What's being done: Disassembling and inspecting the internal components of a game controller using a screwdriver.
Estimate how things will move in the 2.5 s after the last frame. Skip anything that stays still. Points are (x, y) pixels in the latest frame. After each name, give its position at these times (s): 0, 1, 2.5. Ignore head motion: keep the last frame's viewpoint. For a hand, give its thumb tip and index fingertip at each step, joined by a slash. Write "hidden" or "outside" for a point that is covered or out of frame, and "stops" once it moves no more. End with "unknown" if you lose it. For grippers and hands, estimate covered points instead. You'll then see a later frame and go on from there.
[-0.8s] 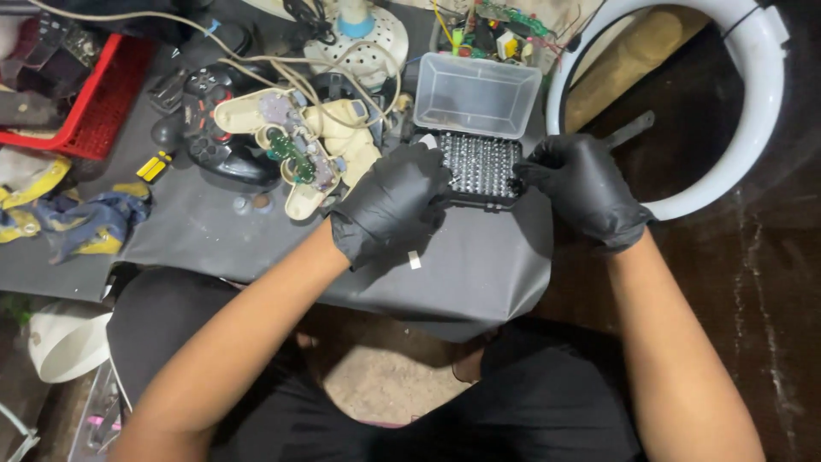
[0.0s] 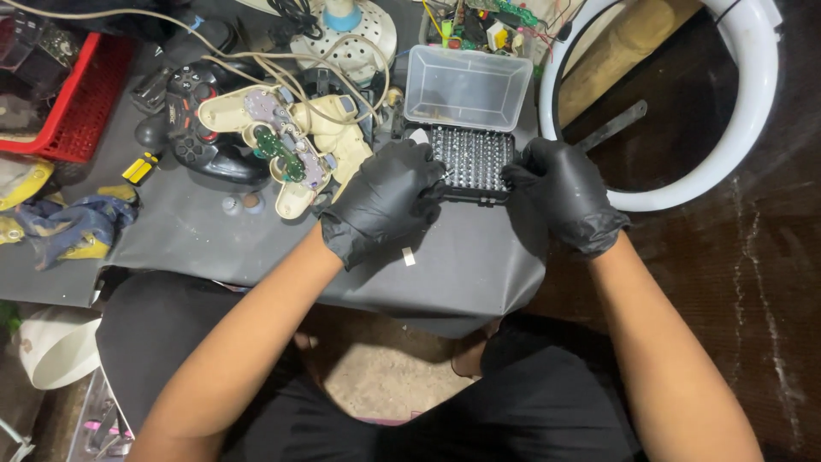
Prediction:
right hand: (508, 165)/(519, 168) (508, 176)/(516, 173) (475, 188)/(479, 171)

